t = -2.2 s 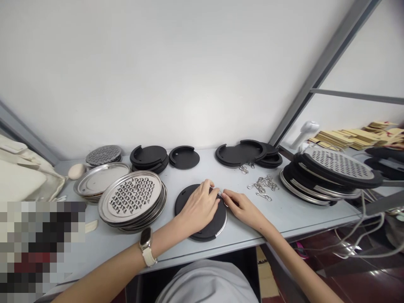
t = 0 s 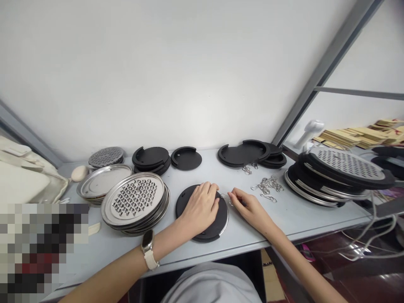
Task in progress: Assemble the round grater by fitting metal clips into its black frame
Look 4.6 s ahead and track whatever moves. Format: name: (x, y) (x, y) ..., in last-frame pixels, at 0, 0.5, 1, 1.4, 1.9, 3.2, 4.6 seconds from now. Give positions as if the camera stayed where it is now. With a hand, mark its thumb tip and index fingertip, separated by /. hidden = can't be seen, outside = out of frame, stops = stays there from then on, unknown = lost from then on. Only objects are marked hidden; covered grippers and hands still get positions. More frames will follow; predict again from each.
left hand: (217, 198)/(221, 196) (217, 201)/(221, 197) (221, 205)/(226, 201) (222, 206)/(234, 196) (222, 205)/(232, 193) (222, 204)/(233, 198) (220, 205)/(235, 200)
right hand: (230, 195)/(238, 205) (228, 198)/(236, 207) (226, 200)/(236, 210) stops

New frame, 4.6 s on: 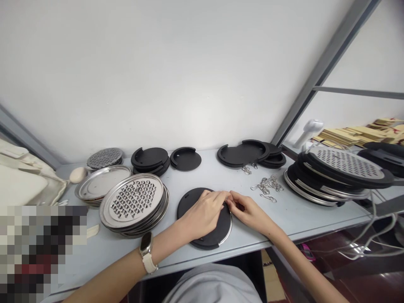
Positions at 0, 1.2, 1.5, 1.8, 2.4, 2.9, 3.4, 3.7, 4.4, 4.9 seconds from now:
left hand: (219, 206)/(235, 201) (220, 206)/(234, 202) (220, 206)/(232, 203) (220, 206)/(232, 203) (220, 206)/(232, 199) (220, 205)/(232, 198) (221, 205)/(232, 197) stops

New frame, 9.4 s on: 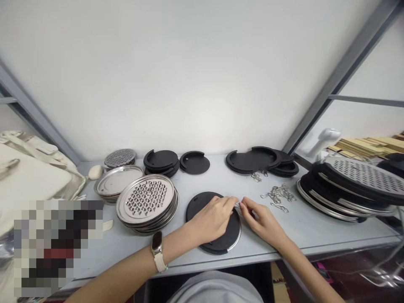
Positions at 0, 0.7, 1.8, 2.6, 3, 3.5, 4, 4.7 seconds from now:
right hand: (240, 206)/(248, 216) (236, 209)/(247, 220) (236, 207)/(243, 217) (236, 209)/(243, 218) (234, 212)/(242, 219) (236, 209)/(243, 219) (238, 211)/(244, 219) (236, 213)/(243, 218)

